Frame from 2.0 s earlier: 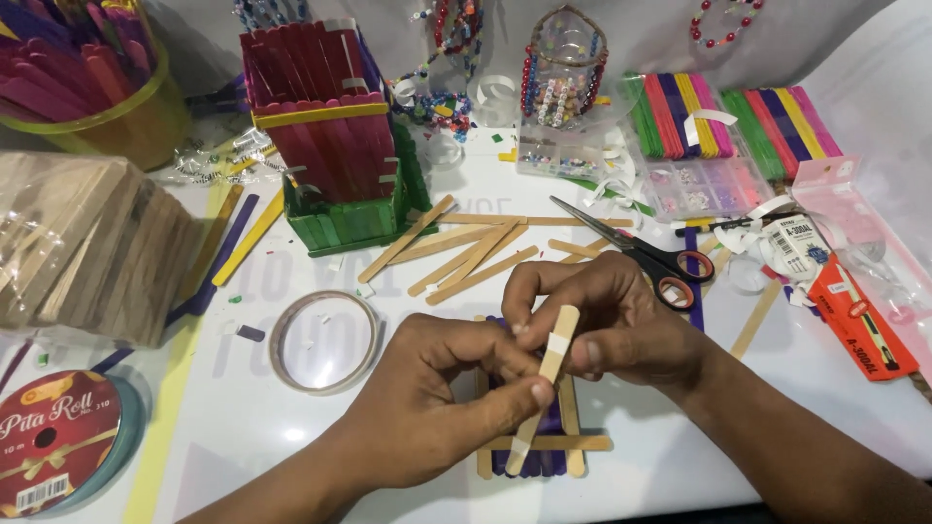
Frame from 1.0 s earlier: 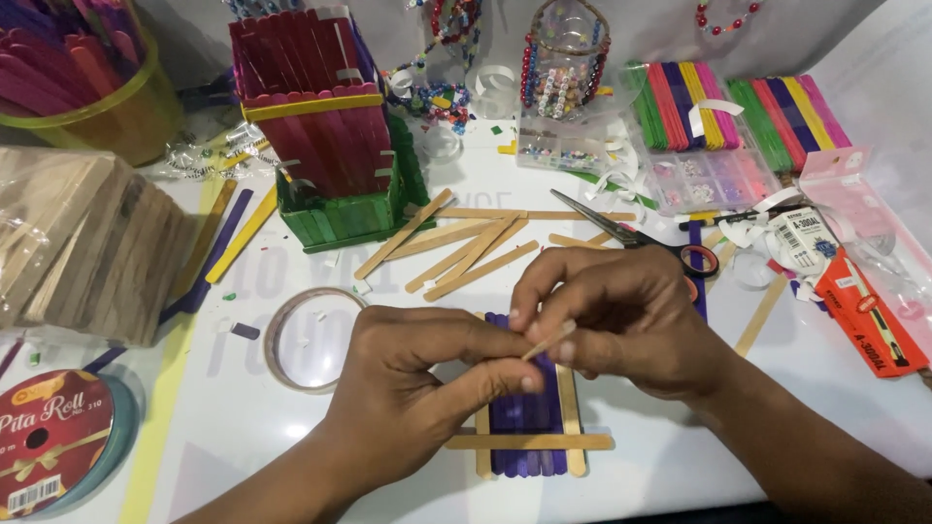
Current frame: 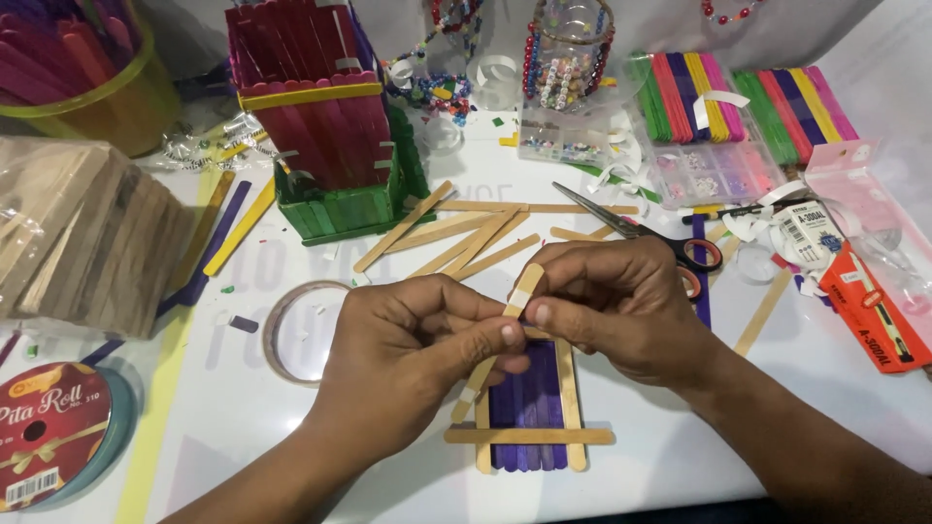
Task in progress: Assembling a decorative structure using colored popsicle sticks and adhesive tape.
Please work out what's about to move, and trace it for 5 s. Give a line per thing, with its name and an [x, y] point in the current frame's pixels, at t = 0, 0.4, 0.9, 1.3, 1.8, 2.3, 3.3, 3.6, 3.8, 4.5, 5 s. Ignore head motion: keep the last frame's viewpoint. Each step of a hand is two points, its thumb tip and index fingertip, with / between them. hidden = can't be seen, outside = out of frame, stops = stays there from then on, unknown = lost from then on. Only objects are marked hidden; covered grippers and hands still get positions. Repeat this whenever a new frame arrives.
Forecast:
plain wooden popsicle stick with tape: [497, 342] [502, 351] [502, 360] [504, 349] [509, 339] [503, 339] [514, 334] [508, 342] [514, 359] [496, 325] [498, 320]
left hand: [517, 331]/[514, 328] [521, 340]/[517, 337] [520, 348]/[520, 348] [517, 337]/[517, 306] [515, 348]/[516, 305] [511, 335]/[533, 311] [523, 348]/[517, 310] [527, 365]/[536, 318] [532, 377]/[538, 347] [518, 337]/[507, 311] [517, 330]/[504, 301]
right hand: [533, 310]/[526, 310] [544, 313]/[534, 318] [543, 324]/[541, 323] [536, 313]/[544, 311] [529, 304]/[542, 313] [542, 312]/[547, 314] [529, 307]/[551, 321] [526, 304]/[542, 315] [541, 337]/[549, 327] [537, 308]/[534, 318] [539, 301]/[540, 311]

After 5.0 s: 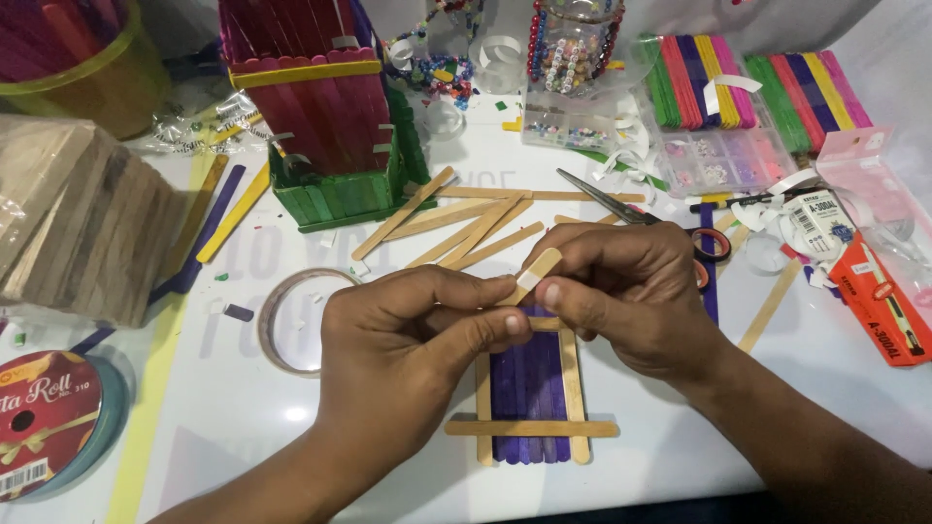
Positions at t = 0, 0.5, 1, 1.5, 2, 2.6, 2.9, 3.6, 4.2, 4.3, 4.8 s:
plain wooden popsicle stick with tape: [501, 310] [507, 313] [498, 323] [510, 332] [506, 313] [526, 326] [523, 323] [520, 320] [513, 322] [522, 325] [515, 334]
left hand: [520, 320]/[507, 290] [523, 320]/[512, 291] [516, 319]/[516, 294] [527, 331]/[540, 304] [520, 320]/[523, 287] [533, 334]/[542, 308] [532, 336]/[545, 305] [529, 332]/[537, 299] [517, 325]/[524, 325] [524, 333]/[535, 334] [530, 327]/[529, 317]
right hand: [543, 290]/[544, 300] [545, 286]/[552, 293] [540, 288]/[546, 285] [547, 293]/[561, 288] [551, 292]/[546, 291] [552, 303]/[561, 293] [559, 300]/[561, 292] [548, 302]/[548, 283] [539, 306]/[570, 315] [536, 323]/[587, 324] [553, 314]/[550, 308]

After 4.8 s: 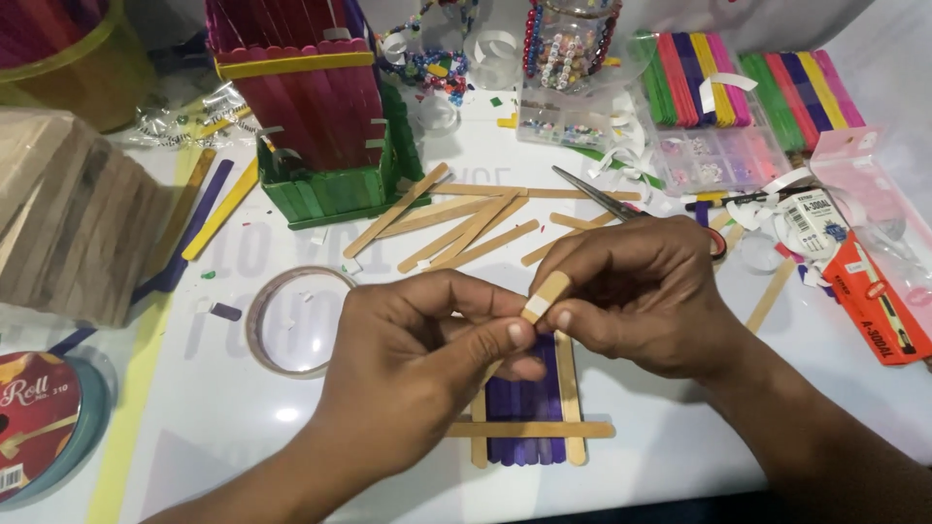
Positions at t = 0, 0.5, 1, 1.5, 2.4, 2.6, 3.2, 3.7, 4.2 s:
plain wooden popsicle stick with tape: [511, 338] [515, 339] [507, 328] [514, 338] [515, 341] [509, 330] [491, 321] [476, 313] [453, 274]
left hand: [526, 331]/[525, 320] [530, 330]/[525, 324] [520, 321]/[495, 236] [528, 333]/[534, 284] [529, 330]/[539, 271] [521, 314]/[518, 251] [512, 307]/[492, 235] [493, 288]/[462, 263] [459, 265]/[433, 265]
right hand: [550, 318]/[546, 311] [553, 313]/[552, 313] [571, 295]/[574, 297] [550, 303]/[552, 304] [546, 295]/[552, 299] [553, 296]/[560, 303] [583, 285]/[592, 285] [537, 254]/[557, 259] [499, 350]/[507, 356]

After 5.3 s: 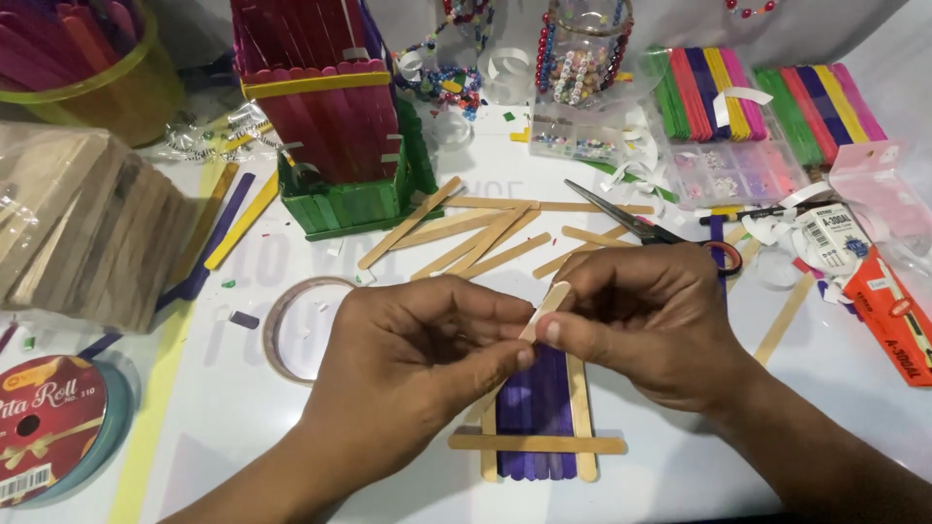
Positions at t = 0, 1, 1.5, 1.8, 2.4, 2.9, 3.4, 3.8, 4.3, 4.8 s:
plain wooden popsicle stick with tape: [515, 349] [527, 390] [542, 356] [523, 366] [513, 345] [509, 341] [499, 337] [520, 339] [505, 335] [473, 300]
left hand: [529, 358]/[527, 322] [536, 381]/[524, 354] [542, 365]/[521, 328] [551, 375]/[532, 361] [512, 324]/[512, 352] [511, 340]/[511, 374] [510, 356]/[512, 383] [512, 344]/[510, 370] [508, 329]/[504, 356] [490, 286]/[472, 280]
right hand: [540, 328]/[559, 326] [563, 349]/[542, 332] [564, 338]/[564, 317] [589, 367]/[553, 333] [540, 343]/[557, 358] [548, 351]/[566, 372] [542, 344]/[565, 358] [556, 323]/[570, 342] [569, 293]/[578, 305] [653, 218]/[697, 250]

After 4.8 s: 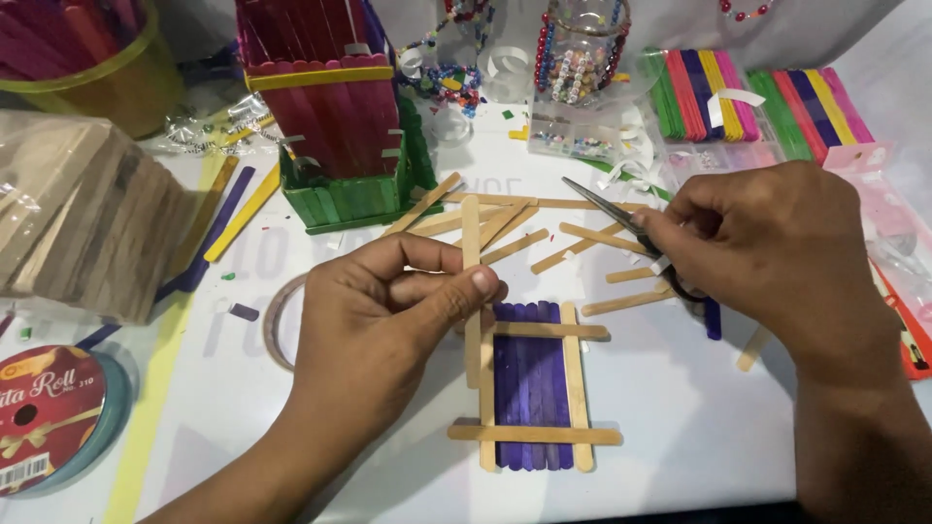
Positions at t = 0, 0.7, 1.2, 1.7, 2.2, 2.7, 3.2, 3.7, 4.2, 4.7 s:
plain wooden popsicle stick with tape: [472, 291] [496, 320] [504, 309] [501, 308] [504, 343] [509, 358] [510, 352] [483, 353] [491, 376] [632, 214]
left hand: [489, 278]/[471, 272] [510, 296]/[490, 315] [511, 290]/[499, 308] [505, 286]/[488, 312] [523, 324]/[505, 340] [532, 348]/[515, 352] [524, 328]/[502, 339] [505, 329]/[499, 339] [514, 362]/[503, 374] [538, 488]/[537, 395]
right hand: [648, 215]/[690, 245] [516, 352]/[518, 356] [510, 341]/[525, 361] [526, 339]/[517, 356] [533, 302]/[559, 298] [545, 362]/[529, 352] [537, 380]/[518, 371] [567, 306]/[591, 270] [547, 326]/[533, 301] [779, 203]/[699, 171]

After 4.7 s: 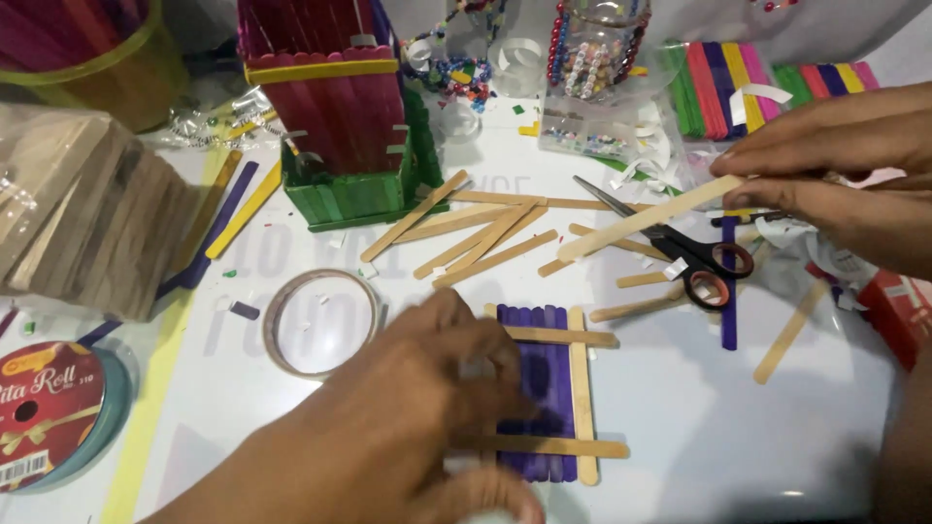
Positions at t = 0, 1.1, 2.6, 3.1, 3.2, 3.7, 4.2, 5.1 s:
plain wooden popsicle stick with tape: [650, 217] [518, 297] [501, 297] stops
purple popsicle stick panel with wooden frame: [537, 393] [525, 350] [515, 345] stops
left hand: [544, 518]/[544, 410] [453, 393]/[413, 364] [434, 313]/[412, 352] [444, 315]/[420, 350] [446, 316]/[425, 346] [442, 313]/[418, 348] [441, 313]/[414, 350] [440, 314]/[422, 336]
right hand: [811, 209]/[724, 173] [593, 282]/[567, 249] [570, 297]/[556, 272] [569, 294]/[554, 272] [570, 297]/[554, 269] [571, 294]/[553, 270] [564, 284]/[559, 273] [563, 290]/[562, 284]

